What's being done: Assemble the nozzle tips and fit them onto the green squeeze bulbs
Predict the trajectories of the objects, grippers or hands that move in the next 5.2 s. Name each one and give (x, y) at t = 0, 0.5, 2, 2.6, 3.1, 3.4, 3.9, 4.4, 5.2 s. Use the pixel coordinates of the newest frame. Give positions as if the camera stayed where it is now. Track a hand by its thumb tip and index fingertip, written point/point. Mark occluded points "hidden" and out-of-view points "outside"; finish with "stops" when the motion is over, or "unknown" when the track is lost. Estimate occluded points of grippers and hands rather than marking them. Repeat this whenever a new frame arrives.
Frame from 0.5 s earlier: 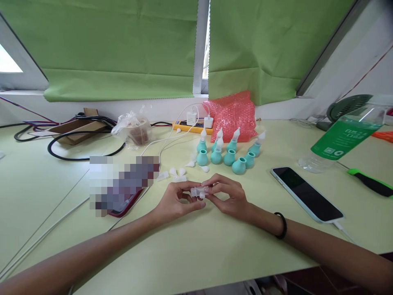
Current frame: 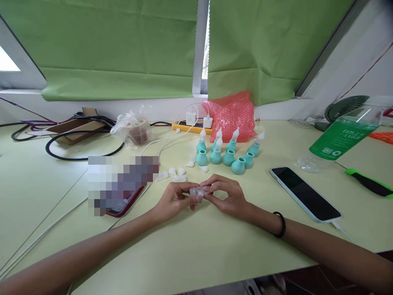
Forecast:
clear plastic nozzle tube: (197, 192) (196, 196) (196, 191) (198, 194) (199, 198) (197, 196) (207, 201) (205, 200) (195, 186)
green squeeze bulb: (238, 166) (238, 166) (191, 210) (183, 197) (184, 198) (183, 197) (192, 205) (191, 204) (184, 193)
white silicone nozzle tip: (204, 169) (204, 169) (204, 169) (204, 169) (204, 169) (204, 169) (204, 169) (206, 172) (202, 182)
left hand: (204, 199)/(207, 191) (204, 199)/(207, 198) (199, 190)/(200, 197) (188, 180)/(186, 199) (189, 183)/(184, 202) (189, 182)/(187, 200) (204, 208)/(204, 201) (202, 207)/(201, 199) (197, 189)/(194, 195)
right hand: (205, 196)/(206, 196) (203, 199)/(199, 195) (199, 199)/(197, 189) (201, 201)/(202, 193) (203, 206)/(197, 199) (197, 200)/(199, 207) (208, 172)/(204, 170) (207, 174)/(207, 175) (206, 180)/(207, 180)

